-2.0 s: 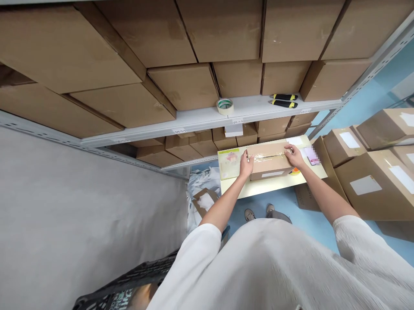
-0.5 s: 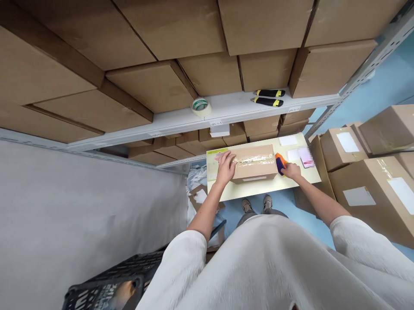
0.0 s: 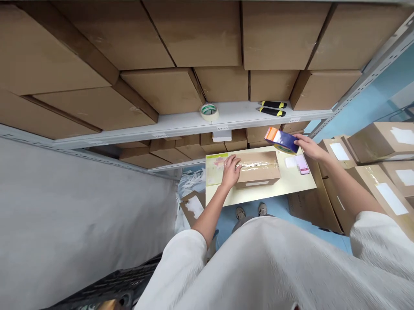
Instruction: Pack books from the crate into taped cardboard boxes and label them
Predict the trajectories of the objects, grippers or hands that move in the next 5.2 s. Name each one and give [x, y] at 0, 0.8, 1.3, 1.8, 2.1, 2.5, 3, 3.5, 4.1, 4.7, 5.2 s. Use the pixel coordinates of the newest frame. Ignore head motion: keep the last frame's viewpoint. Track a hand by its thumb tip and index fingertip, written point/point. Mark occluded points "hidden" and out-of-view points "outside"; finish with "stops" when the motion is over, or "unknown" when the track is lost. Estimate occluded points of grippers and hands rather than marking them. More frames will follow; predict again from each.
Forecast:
small cardboard box with white labels: [257, 168] [254, 171] [254, 172] [257, 175] [257, 175] [257, 175] [257, 175] [257, 175] [257, 175] [257, 177] [260, 176]
blue and orange tape dispenser: [282, 140] [260, 156] [264, 157] [264, 158] [261, 161] [259, 159] [258, 160] [252, 161] [252, 162] [253, 163] [257, 165]
left hand: [240, 165]/[241, 161] [239, 165]/[241, 160] [239, 161]/[241, 157] [251, 160]/[246, 156] [245, 163]/[237, 154] [222, 162]/[210, 157] [225, 163]/[216, 159] [228, 166]/[221, 163] [236, 167]/[230, 165] [245, 179]/[244, 154] [249, 181]/[246, 155]
right hand: [293, 143]/[287, 141] [267, 165]/[267, 156] [273, 166]/[270, 158] [273, 167]/[270, 158] [273, 168]/[269, 161] [270, 168]/[267, 160] [265, 168]/[266, 161] [260, 169]/[261, 161] [260, 170]/[260, 161] [260, 170]/[260, 162] [267, 173]/[265, 164]

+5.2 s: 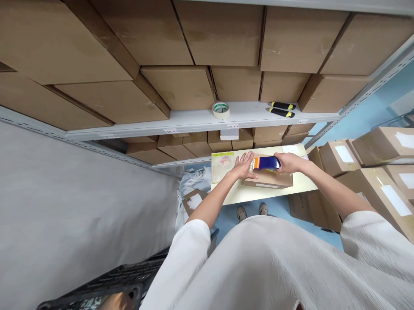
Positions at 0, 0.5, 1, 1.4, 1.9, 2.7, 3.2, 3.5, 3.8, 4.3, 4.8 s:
small cardboard box with white labels: [267, 175] [274, 177] [276, 177] [271, 175] stops
blue and orange tape dispenser: [267, 163] [279, 165] [280, 165] [274, 164] [278, 165] [304, 166] [319, 168] [316, 168] [307, 170] [301, 171] [300, 171]
left hand: [257, 179]/[255, 154] [261, 184]/[259, 156] [266, 185]/[269, 160] [261, 184]/[263, 159] [263, 185]/[266, 160] [261, 185]/[264, 159] [258, 184]/[262, 159] [257, 184]/[261, 159] [260, 185]/[264, 160] stops
right hand: [276, 171]/[275, 163] [289, 170]/[286, 164] [289, 170]/[287, 164] [285, 169]/[281, 162] [287, 171]/[284, 163] [316, 173]/[310, 166] [330, 174]/[326, 169] [327, 174]/[323, 168] [316, 175]/[312, 169] [309, 176]/[304, 170] [308, 176]/[303, 171]

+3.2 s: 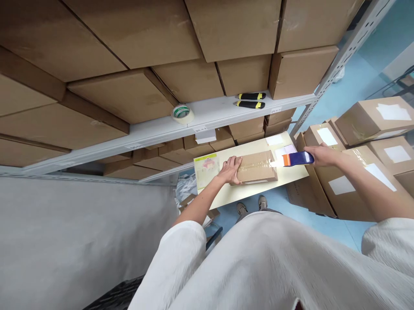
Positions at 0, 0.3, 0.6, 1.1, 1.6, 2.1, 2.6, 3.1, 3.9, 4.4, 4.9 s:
small cardboard box with white labels: [252, 169] [253, 168] [254, 169] [256, 169] [256, 169] [256, 173] [254, 179] [253, 180] [238, 165] [242, 170] [239, 164]
blue and orange tape dispenser: [298, 158] [296, 159] [288, 162] [283, 163] [282, 164] [282, 145] [269, 146] stops
left hand: [240, 184]/[241, 157] [239, 184]/[240, 157] [242, 185]/[244, 158] [244, 185]/[246, 160] [243, 185]/[245, 159] [244, 190]/[245, 164] [242, 201]/[242, 174] [240, 180]/[237, 170] [222, 180]/[214, 168] [223, 169]/[213, 163] [218, 165]/[206, 160]
right hand: [310, 164]/[306, 158] [308, 163]/[304, 157] [298, 166]/[294, 159] [292, 167]/[287, 161] [291, 167]/[286, 162] [286, 144]/[286, 145] [273, 150]/[271, 145] [271, 156]/[273, 157] [258, 168]/[259, 154] [253, 159]/[256, 150] [258, 151]/[262, 144]

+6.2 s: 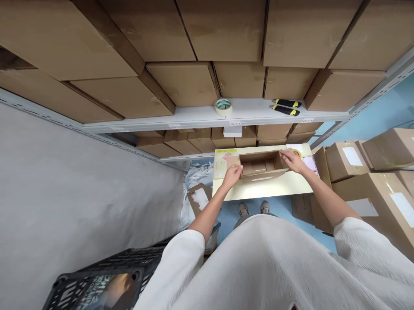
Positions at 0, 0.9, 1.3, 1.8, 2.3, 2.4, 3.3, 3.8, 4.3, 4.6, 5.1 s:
small cardboard box with white labels: [262, 164] [264, 170] [264, 169] [264, 169] [265, 169] [265, 169] [265, 169] [264, 170] [264, 176] [264, 168] [266, 169]
pale green book: [223, 163] [223, 163] [223, 163] [223, 163] [227, 163] [226, 163] [224, 164] [215, 144] [267, 153] [267, 167] [268, 169]
left hand: [243, 167]/[241, 175] [246, 190]/[248, 181] [246, 189]/[249, 178] [234, 170]/[235, 161] [219, 171]/[213, 168] [219, 171]/[214, 168] [219, 171]/[214, 167] [207, 159]/[201, 154] [249, 155]/[254, 150] [255, 164]/[257, 158] [244, 159]/[247, 157]
right hand: [283, 157]/[278, 152] [272, 159]/[272, 146] [276, 180]/[271, 155] [277, 181]/[273, 155] [278, 181]/[274, 155] [278, 181]/[274, 155] [277, 181]/[273, 155] [277, 181]/[272, 156] [277, 180]/[277, 156] [285, 175]/[286, 155] [293, 156]/[290, 152]

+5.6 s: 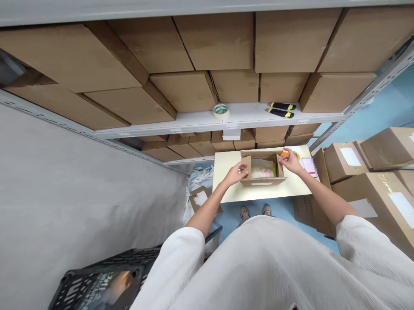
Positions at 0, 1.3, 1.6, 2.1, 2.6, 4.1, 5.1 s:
small cardboard box with white labels: [262, 170] [258, 171] [250, 170] stops
blue and orange tape dispenser: [288, 155] [288, 155] [288, 155] [287, 157] [287, 156] [258, 160] [252, 162]
left hand: [246, 172]/[247, 167] [247, 171]/[250, 169] [244, 170]/[248, 167] [244, 169]/[248, 165] [244, 169]/[248, 166] [243, 168]/[247, 167] [239, 161]/[236, 165]
right hand: [279, 160]/[282, 151] [274, 171]/[273, 161] [266, 169]/[264, 160] [289, 161]/[290, 157] [288, 160]/[288, 157] [264, 171]/[260, 159] [261, 171]/[255, 161]

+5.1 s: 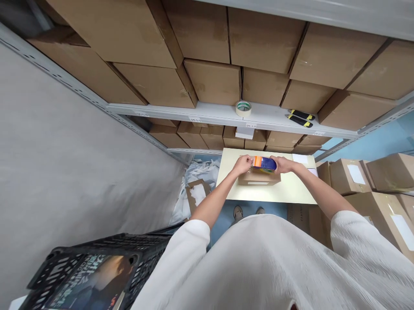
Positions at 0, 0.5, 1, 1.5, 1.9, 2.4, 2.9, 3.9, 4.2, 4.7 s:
blue and orange tape dispenser: [265, 164] [267, 162] [262, 162] [261, 162] [260, 163] [261, 162] [263, 162] [302, 167] [302, 168] [289, 168]
left hand: [252, 160]/[250, 164] [232, 159]/[232, 163] [229, 163]/[229, 166] [233, 166]/[235, 169] [239, 168]/[239, 169] [239, 167]/[241, 159] [250, 177]/[245, 155] stops
right hand: [273, 173]/[268, 163] [277, 171]/[273, 163] [273, 170]/[271, 162] [272, 170]/[270, 162] [272, 170]/[270, 163] [270, 170]/[268, 162] [271, 170]/[269, 162] [311, 174]/[308, 168] [312, 174]/[308, 169] [297, 174]/[293, 168]

